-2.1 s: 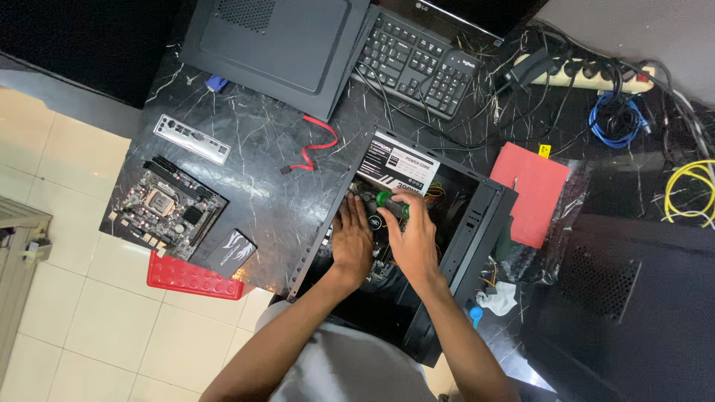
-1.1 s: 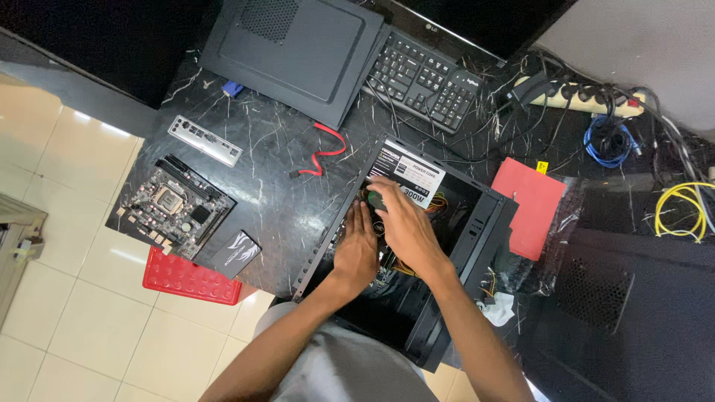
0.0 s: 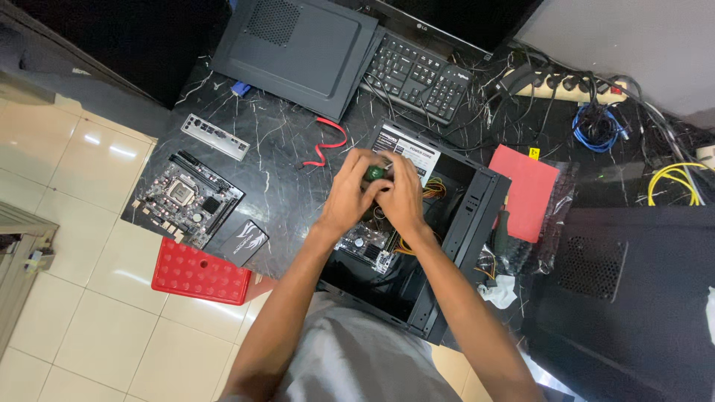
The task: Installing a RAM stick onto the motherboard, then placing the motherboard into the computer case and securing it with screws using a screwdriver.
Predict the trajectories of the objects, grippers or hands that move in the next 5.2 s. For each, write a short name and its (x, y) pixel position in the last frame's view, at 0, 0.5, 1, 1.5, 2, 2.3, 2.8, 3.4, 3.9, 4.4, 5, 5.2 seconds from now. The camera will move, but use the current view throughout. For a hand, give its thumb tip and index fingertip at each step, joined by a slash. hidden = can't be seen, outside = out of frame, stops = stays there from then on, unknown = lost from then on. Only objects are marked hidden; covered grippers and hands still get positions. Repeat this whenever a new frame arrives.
green and black screwdriver: (374, 175) (381, 177) (383, 177) (387, 175) (387, 175) (385, 175) (378, 171) (376, 175) (375, 173) (381, 187) (462, 232) (466, 242)
left hand: (391, 181)/(387, 162) (388, 183)/(396, 165) (393, 185)/(395, 163) (382, 185)/(399, 162) (390, 178)/(399, 167) (386, 177)/(394, 165) (379, 175)/(387, 171) (380, 178)/(383, 162) (375, 178)/(377, 161) (339, 187)/(348, 181) (382, 214)/(370, 180) (382, 213)/(372, 178)
right hand: (376, 183)/(381, 152) (379, 185)/(380, 147) (382, 182)/(382, 145) (381, 180)/(382, 145) (381, 178)/(382, 145) (373, 186)/(379, 148) (374, 184)/(372, 147) (377, 186)/(371, 146) (374, 182)/(373, 153) (372, 198)/(377, 172) (465, 242)/(498, 249) (472, 252)/(502, 259)

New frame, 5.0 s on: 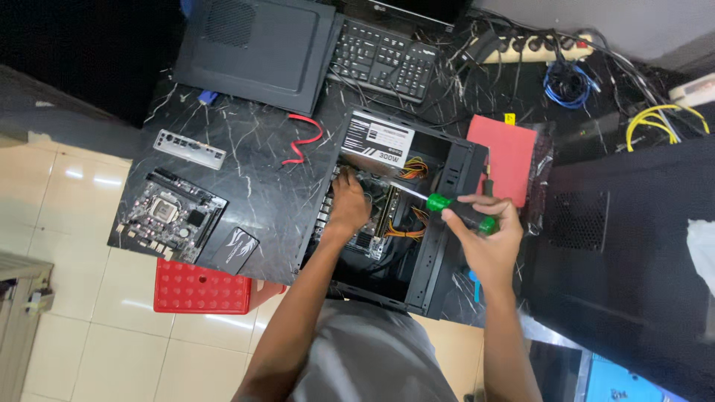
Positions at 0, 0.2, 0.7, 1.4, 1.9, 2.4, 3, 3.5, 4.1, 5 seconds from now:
green and black screwdriver: (438, 203) (444, 213) (449, 210) (454, 244) (392, 256) (263, 209) (295, 208) (288, 201) stops
left hand: (365, 200)/(348, 169) (365, 200)/(350, 167) (363, 198)/(353, 170) (355, 191)/(356, 171) (391, 247)/(386, 243) (274, 208)/(266, 202) (301, 212)/(284, 189) (287, 202)/(275, 178) (321, 196)/(317, 175) (318, 202)/(309, 176)
right hand: (443, 213)/(476, 215) (451, 222)/(481, 224) (460, 219)/(488, 219) (463, 253)/(495, 253) (386, 271)/(412, 280) (363, 238)/(371, 224) (390, 236)/(391, 240) (378, 233)/(381, 230) (418, 210)/(470, 209) (441, 226)/(489, 207)

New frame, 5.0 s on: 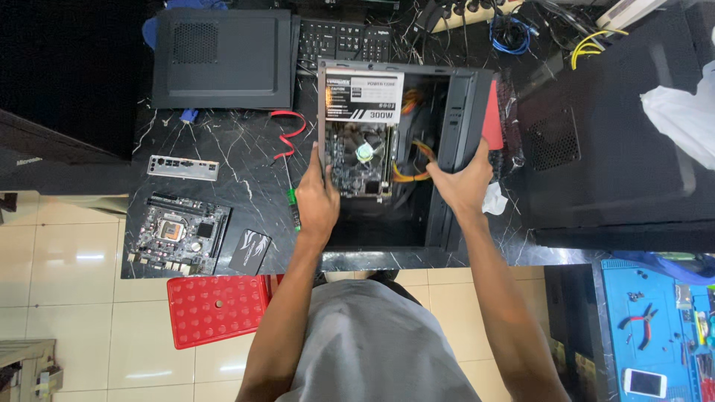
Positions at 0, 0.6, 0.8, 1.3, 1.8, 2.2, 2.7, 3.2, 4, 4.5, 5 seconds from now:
open black computer case: (400, 160) (403, 161) (406, 159) (396, 143) (390, 133) (389, 132) (392, 127) stops
black front-panel cable bundle: (375, 232) (375, 232) (375, 232) (375, 232) (375, 232) (375, 232) (389, 201) (385, 197) (379, 196) (371, 164) (376, 141)
left hand: (328, 166)/(315, 144) (329, 172)/(316, 149) (327, 170)/(314, 146) (323, 161)/(315, 129) (324, 145)/(319, 116) (325, 144)/(317, 115) (383, 201)/(378, 199) (374, 206)/(371, 208) (376, 202)/(366, 192) (375, 158)/(373, 145) (380, 140)/(366, 129)
right hand: (441, 161)/(478, 133) (438, 168)/(494, 139) (429, 177)/(494, 151) (431, 160)/(472, 138) (430, 143)/(463, 126) (427, 139)/(461, 120) (421, 128)/(426, 120) (408, 135)/(398, 129) (388, 198)/(383, 197) (381, 173)/(377, 176) (388, 148)/(377, 154)

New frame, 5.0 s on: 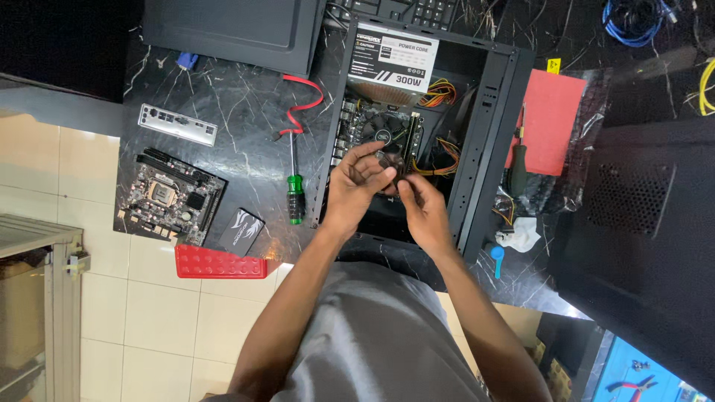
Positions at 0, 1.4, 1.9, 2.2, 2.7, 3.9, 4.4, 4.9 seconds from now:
black front-panel cable bundle: (391, 165) (390, 161) (398, 175) (400, 176) (400, 175) (395, 190) (385, 212) (383, 206)
left hand: (395, 172)/(383, 146) (384, 163)/(387, 141) (397, 181)/(396, 153) (395, 184)/(393, 148) (391, 179)/(389, 146) (399, 187)/(401, 158) (377, 206)/(378, 187) (365, 203)/(377, 182)
right hand: (403, 180)/(389, 181) (403, 173)/(401, 174) (417, 171)/(408, 165) (417, 170)/(407, 164) (418, 174)/(409, 167) (409, 191)/(405, 212) (408, 211)/(386, 217) (388, 210)/(393, 192)

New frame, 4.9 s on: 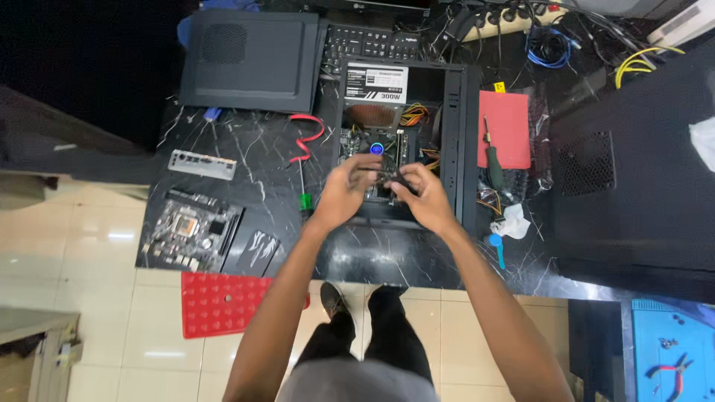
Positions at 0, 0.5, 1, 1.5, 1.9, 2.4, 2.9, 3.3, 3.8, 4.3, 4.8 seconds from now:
open black computer case: (407, 143) (403, 143) (395, 162) stops
black front-panel cable bundle: (389, 178) (391, 155) (377, 141) (377, 146) (377, 145) (376, 146) (373, 155) (381, 152) (390, 150) stops
left hand: (374, 171)/(381, 156) (333, 145)/(335, 102) (363, 150)/(361, 133) (360, 154)/(363, 142) (364, 158)/(361, 145) (365, 157)/(361, 145) (358, 156)/(360, 143) (357, 155)/(360, 155) (360, 156)/(361, 153) (358, 157)/(362, 154) (352, 155)/(357, 145)
right hand: (392, 185)/(395, 172) (378, 157)/(375, 166) (375, 147)/(374, 152) (371, 156)/(371, 152) (374, 157)/(375, 148) (373, 158)/(372, 150) (364, 165)/(367, 159) (365, 163)/(387, 165) (366, 160)/(370, 154) (367, 159)/(371, 154) (371, 160)/(385, 168)

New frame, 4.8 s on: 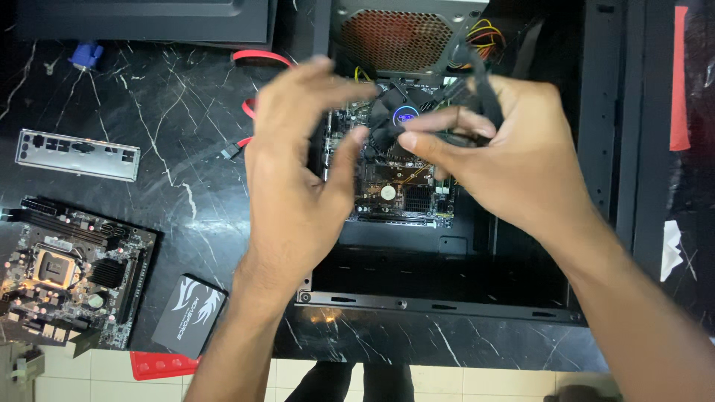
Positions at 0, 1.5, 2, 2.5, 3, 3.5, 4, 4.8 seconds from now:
open black computer case: (478, 140) (483, 161) (485, 163) (491, 152) (487, 147) (480, 144) (476, 143) (461, 141)
black front-panel cable bundle: (464, 106) (432, 154) (434, 151) (436, 146) (435, 158) (461, 140) (415, 182) (396, 202)
left hand: (357, 127)/(369, 95) (354, 145)/(331, 54) (356, 146)/(338, 55) (350, 147)/(329, 55) (349, 144)/(326, 53) (345, 144)/(318, 53) (336, 150)/(313, 54) (326, 154)/(310, 53)
right hand: (404, 134)/(444, 155) (447, 186)/(436, 170) (498, 196)/(468, 200) (410, 166)/(475, 182) (415, 192)/(467, 190) (420, 172)/(458, 176) (409, 209)/(434, 219) (406, 202)/(411, 204)

